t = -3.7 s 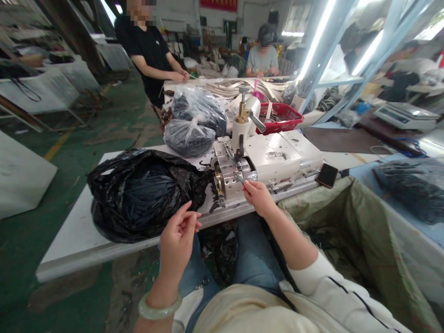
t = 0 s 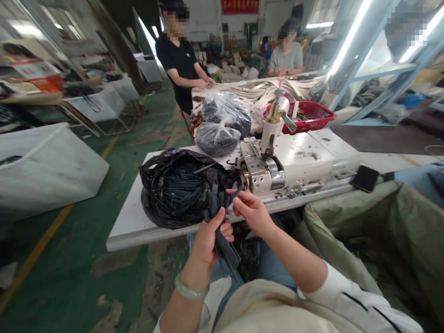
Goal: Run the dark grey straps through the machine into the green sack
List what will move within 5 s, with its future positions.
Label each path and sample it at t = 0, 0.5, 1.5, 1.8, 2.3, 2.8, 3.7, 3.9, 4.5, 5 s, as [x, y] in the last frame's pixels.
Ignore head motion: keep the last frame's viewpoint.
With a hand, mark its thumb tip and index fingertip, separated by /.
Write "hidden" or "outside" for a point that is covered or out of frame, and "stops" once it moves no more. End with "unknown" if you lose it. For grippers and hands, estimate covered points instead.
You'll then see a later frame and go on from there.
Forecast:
bunch of dark grey straps: [221, 231] [218, 241] [241, 239] [240, 236] [232, 228] [234, 233] [235, 243] [236, 236] [237, 238] [231, 228]
dark grey strap: [232, 197] [248, 209] [256, 215] [261, 207] [272, 172] hidden hidden hidden hidden hidden
dark grey strap: hidden hidden hidden hidden hidden hidden [262, 200] [260, 205] [263, 218] [259, 225]
left hand: [225, 207]/[227, 214] [223, 223]/[229, 224] [256, 231]/[251, 225] [253, 229]/[249, 229] [245, 223]/[243, 224] [246, 225]/[244, 226] [247, 232]/[247, 232] [246, 219]/[245, 222] [248, 219]/[242, 230] [246, 221]/[240, 224]
right hand: [233, 200]/[228, 192] [258, 198]/[252, 198] [256, 210]/[260, 215] [263, 202]/[265, 210] [273, 171]/[276, 180] unknown

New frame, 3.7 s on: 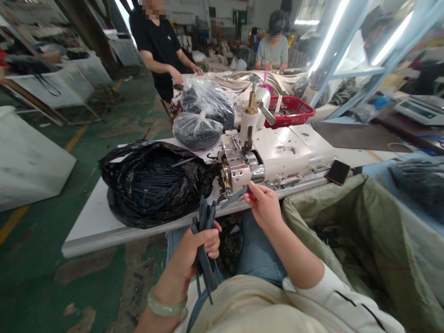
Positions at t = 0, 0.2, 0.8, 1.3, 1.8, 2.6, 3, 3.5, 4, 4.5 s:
bunch of dark grey straps: [205, 242] [207, 235] [208, 237] [202, 227] [194, 225] [206, 227] [223, 243] [210, 236] [209, 230] [214, 226]
dark grey strap: [237, 195] [235, 201] [236, 214] [232, 222] [248, 165] hidden hidden hidden hidden hidden
dark grey strap: hidden hidden hidden hidden hidden hidden hidden [246, 201] [235, 220] [237, 224]
left hand: [219, 230]/[220, 230] [217, 216]/[219, 219] [220, 216]/[215, 228] [218, 219]/[213, 221] [208, 210]/[204, 213] [221, 215]/[217, 217] [240, 232]/[234, 232] [225, 222]/[222, 227] [223, 215]/[214, 228] [228, 217]/[217, 228]
right hand: [247, 184]/[243, 187] [250, 186]/[246, 189] [250, 212]/[247, 214] [246, 224]/[230, 212] [249, 167]/[250, 177] [319, 206]/[323, 209] [233, 202]/[240, 219] [262, 185]/[253, 191] [259, 224]/[248, 220] [237, 220]/[232, 235]

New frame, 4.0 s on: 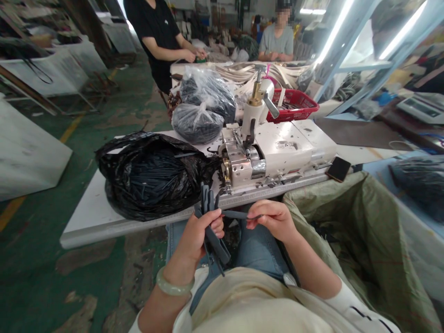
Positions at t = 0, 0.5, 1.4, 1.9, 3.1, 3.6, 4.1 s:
bunch of dark grey straps: [210, 225] [215, 220] [197, 219] [216, 224] [214, 217] [164, 179] hidden
dark grey strap: [236, 215] [237, 219] [250, 158] hidden hidden hidden hidden
dark grey strap: hidden hidden hidden hidden [236, 206] [244, 213] [237, 208]
left hand: [224, 209]/[215, 223] [229, 212]/[217, 223] [212, 206]/[207, 211] [231, 213]/[227, 217] [226, 210]/[227, 211] [176, 170]/[176, 170] unknown
right hand: [261, 219]/[249, 215] [238, 215]/[233, 229] [252, 157]/[252, 165] [317, 200]/[319, 200] [249, 185]/[245, 195] [241, 195]/[239, 201] [241, 201]/[234, 202]

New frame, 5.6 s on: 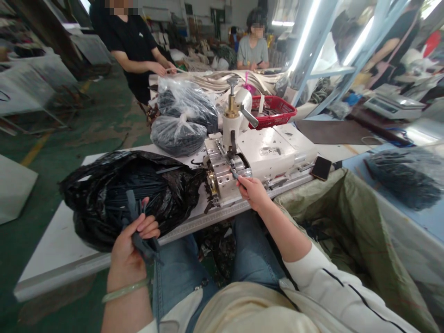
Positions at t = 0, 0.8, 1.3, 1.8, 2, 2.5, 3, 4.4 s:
bunch of dark grey straps: [138, 229] [172, 235] [198, 267] [197, 252] [198, 246] [202, 244] [188, 247] [190, 271]
dark grey strap: hidden hidden [230, 208] [223, 223] [223, 226] [216, 225] [235, 169] hidden
left hand: [148, 216]/[149, 200] [184, 222]/[191, 200] [219, 250]/[226, 240] [208, 223]/[210, 232] [208, 222]/[201, 236] [213, 223]/[202, 237] [200, 220]/[192, 233] [208, 240]/[211, 244]
right hand: [238, 175]/[238, 185] [308, 206]/[314, 205] [240, 188]/[234, 199] [234, 227]/[229, 226] [232, 236]/[227, 233] [224, 222]/[221, 229] [236, 168]/[238, 176] [244, 200]/[240, 206]

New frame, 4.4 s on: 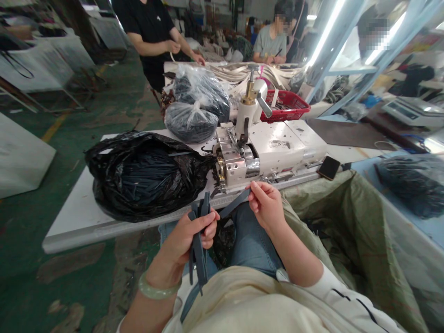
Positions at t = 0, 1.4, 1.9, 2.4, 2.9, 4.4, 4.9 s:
bunch of dark grey straps: [199, 238] [209, 234] [202, 228] [196, 223] [206, 221] [190, 227] [216, 222]
dark grey strap: [235, 203] [237, 202] [246, 188] [244, 157] [274, 180] hidden hidden
left hand: [217, 214]/[218, 219] [224, 214]/[220, 212] [218, 209]/[218, 210] [212, 206]/[212, 207] [221, 207]/[223, 208] [209, 211]/[210, 211] [224, 245]/[232, 238]
right hand: [253, 183]/[248, 189] [243, 201]/[239, 196] [249, 180]/[246, 187] [244, 155]/[246, 163] [276, 191]/[273, 185] unknown

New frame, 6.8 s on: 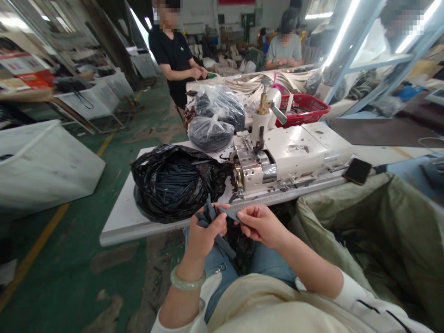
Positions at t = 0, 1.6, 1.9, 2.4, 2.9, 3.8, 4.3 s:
bunch of dark grey straps: [214, 229] [215, 226] [227, 231] [219, 253] [221, 242] [213, 231] [213, 229]
dark grey strap: [232, 214] [324, 175] hidden hidden hidden hidden hidden
dark grey strap: hidden hidden hidden [241, 201] [251, 202] [260, 166] [297, 165]
left hand: [227, 214]/[227, 208] [224, 206]/[226, 203] [242, 213]/[246, 212] [236, 229]/[242, 228] [239, 218]/[242, 228] [226, 210]/[228, 213] [226, 209]/[230, 212]
right hand: [238, 214]/[238, 226] [321, 180]/[314, 186] [315, 191]/[316, 189] [254, 186]/[248, 189] [261, 190]/[256, 194] [259, 166]/[259, 176] [297, 167]/[289, 176]

